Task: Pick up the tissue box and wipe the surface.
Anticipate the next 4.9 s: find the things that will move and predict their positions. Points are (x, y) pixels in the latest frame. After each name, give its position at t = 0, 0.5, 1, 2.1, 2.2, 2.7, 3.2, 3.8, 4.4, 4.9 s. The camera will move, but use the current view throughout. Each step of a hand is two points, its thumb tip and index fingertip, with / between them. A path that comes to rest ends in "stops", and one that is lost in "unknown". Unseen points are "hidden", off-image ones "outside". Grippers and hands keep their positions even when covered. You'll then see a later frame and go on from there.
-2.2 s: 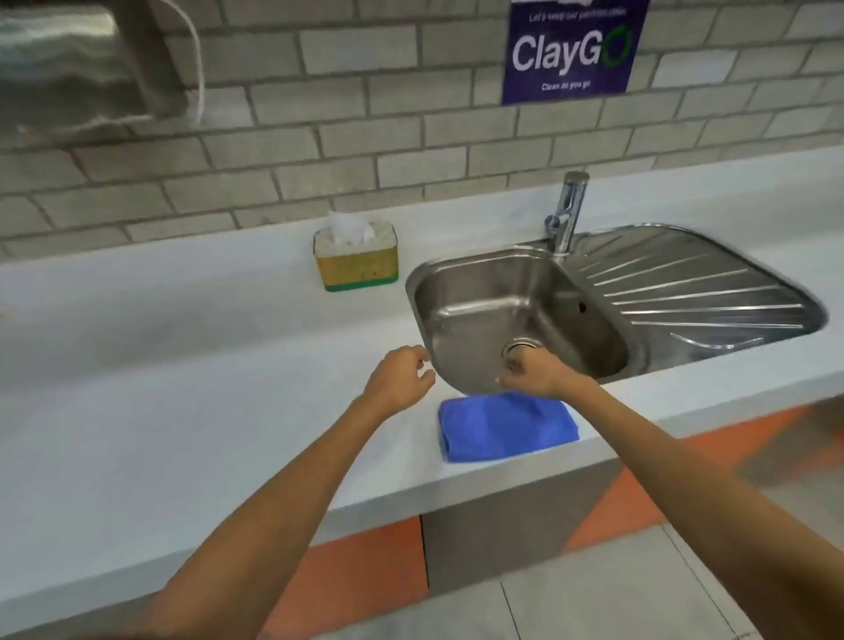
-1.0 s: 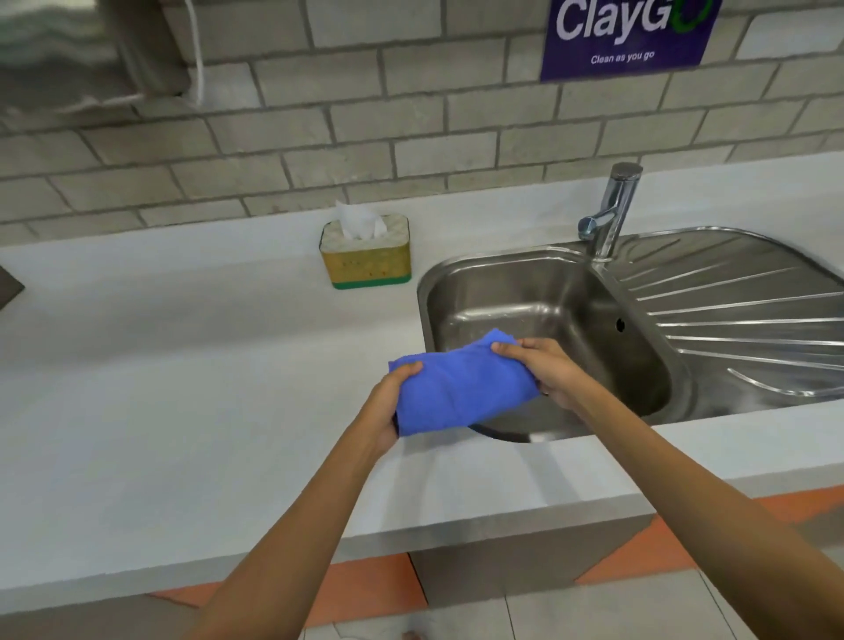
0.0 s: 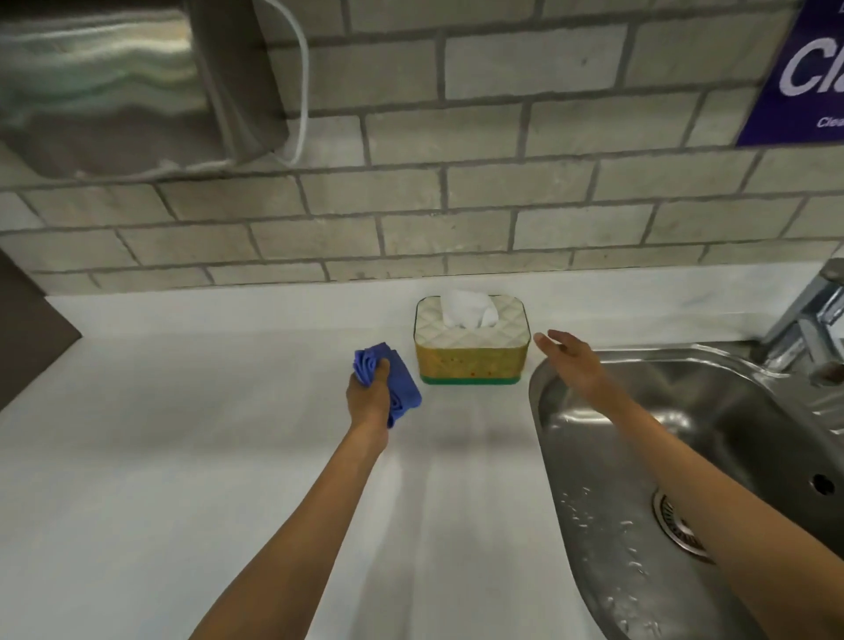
blue rag: (388, 381) (402, 352) (370, 421) (366, 400) (368, 399) (366, 391) (415, 400) (453, 403) (437, 407) (432, 416)
yellow and green tissue box: (471, 339) (470, 344) (458, 416) (455, 412) (458, 414) (459, 404) (464, 401) (456, 402) stops
left hand: (385, 362)/(387, 367) (407, 342)/(401, 344) (376, 405)/(370, 398) (369, 375)/(370, 384) (371, 374)/(371, 384) (373, 402)/(356, 372) (449, 398)/(417, 369) (499, 421)/(465, 378) (469, 427)/(447, 383) (463, 433)/(444, 388)
right hand: (532, 334)/(543, 332) (519, 357)/(511, 348) (510, 432)/(520, 415) (512, 395)/(514, 354) (500, 427)/(517, 354) (510, 458)/(512, 365) (508, 455)/(511, 370) (508, 456)/(511, 372) (504, 459)/(512, 372) (502, 461)/(508, 375)

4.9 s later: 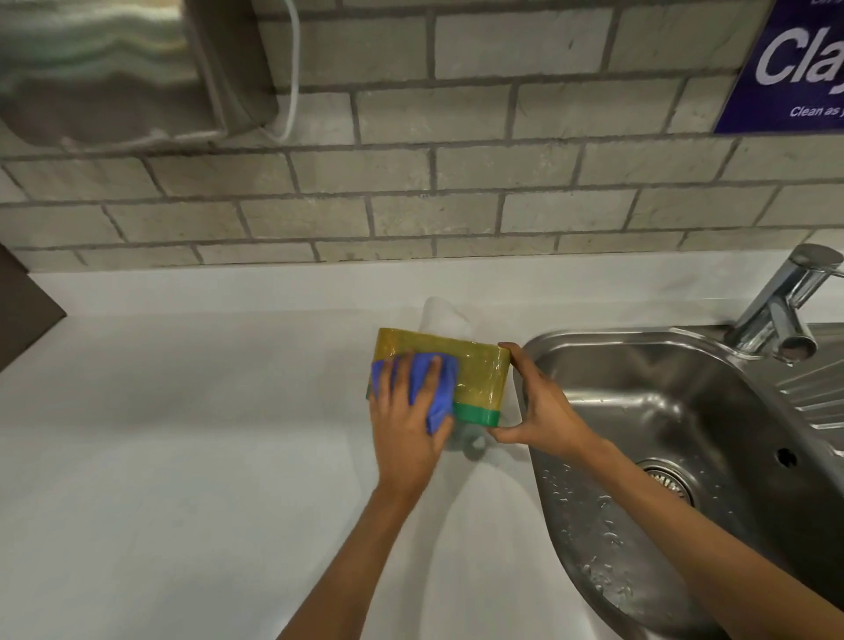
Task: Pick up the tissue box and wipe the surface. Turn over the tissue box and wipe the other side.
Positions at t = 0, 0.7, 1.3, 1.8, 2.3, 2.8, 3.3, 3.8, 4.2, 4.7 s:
blue rag: (418, 385) (378, 363) (385, 425) (391, 438) (390, 441) (368, 394) (329, 414) (373, 446) (354, 434) (348, 397)
yellow and green tissue box: (439, 376) (437, 379) (430, 393) (435, 399) (433, 400) (430, 389) (424, 381) (431, 394) (434, 403) (436, 406)
left hand: (448, 403)/(430, 361) (398, 373)/(371, 334) (373, 401)/(366, 396) (379, 412)/(383, 414) (382, 413)/(387, 417) (373, 370)/(373, 373) (320, 380)/(323, 380) (363, 418)/(366, 422) (352, 408)/(356, 409) (357, 360)/(363, 373)
right hand: (485, 431)/(491, 350) (475, 436)/(489, 348) (465, 461)/(471, 385) (463, 477)/(452, 419) (459, 446)/(496, 380) (476, 452)/(481, 412) (500, 329)/(497, 325) (494, 357)/(481, 365) (498, 410)/(493, 387) (498, 387)/(502, 394)

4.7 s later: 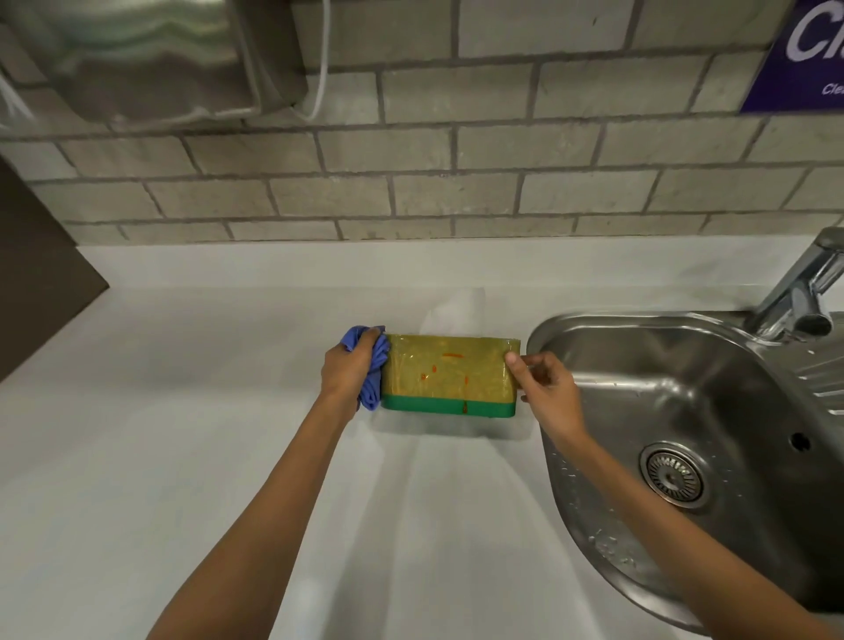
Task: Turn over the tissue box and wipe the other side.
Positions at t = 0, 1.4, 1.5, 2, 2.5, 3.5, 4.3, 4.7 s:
blue rag: (368, 363) (448, 357) (421, 349) (423, 340) (432, 342) (456, 345) (390, 381) (429, 410)
yellow and green tissue box: (450, 373) (455, 353) (453, 351) (452, 348) (455, 348) (455, 352) (451, 360) (442, 362)
left hand: (376, 329)/(382, 341) (467, 386)/(462, 342) (441, 369)/(431, 333) (443, 360)/(431, 327) (454, 365)/(445, 328) (478, 367)/(471, 325) (384, 364)/(390, 376) (419, 386)/(423, 393)
right hand: (510, 356)/(514, 366) (495, 333)/(510, 327) (491, 333)/(509, 324) (489, 335)/(502, 330) (489, 333)/(492, 335) (491, 343)/(492, 344) (476, 374)/(504, 325) (475, 395)/(503, 337)

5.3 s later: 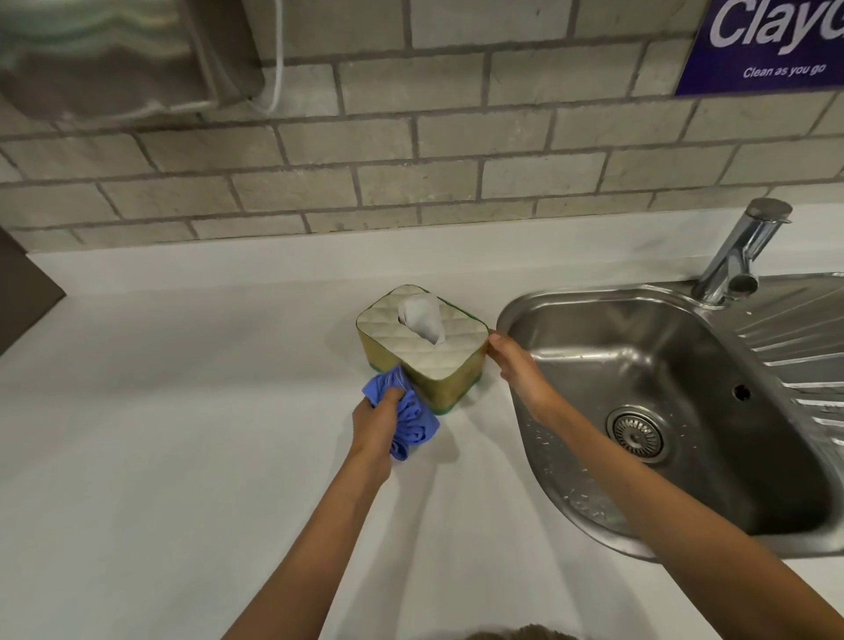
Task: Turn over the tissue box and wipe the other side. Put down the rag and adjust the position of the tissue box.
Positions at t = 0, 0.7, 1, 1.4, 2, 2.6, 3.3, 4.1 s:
blue rag: (402, 413) (350, 451) (396, 463) (366, 429) (337, 379) (468, 512) (632, 592) (622, 600)
yellow and green tissue box: (423, 347) (415, 366) (415, 366) (405, 362) (424, 351) stops
left hand: (398, 392)/(402, 395) (339, 428)/(349, 439) (385, 437)/(389, 449) (352, 406)/(364, 412) (332, 360)/(336, 368) (438, 459)/(485, 479) (579, 577)/(563, 540) (430, 449)/(417, 439)
right hand: (487, 337)/(478, 332) (503, 347)/(480, 353) (475, 283)/(464, 292) (469, 288)/(451, 307) (499, 328)/(490, 328) (460, 553)/(456, 485) (720, 594)/(722, 597) (626, 440)/(623, 427)

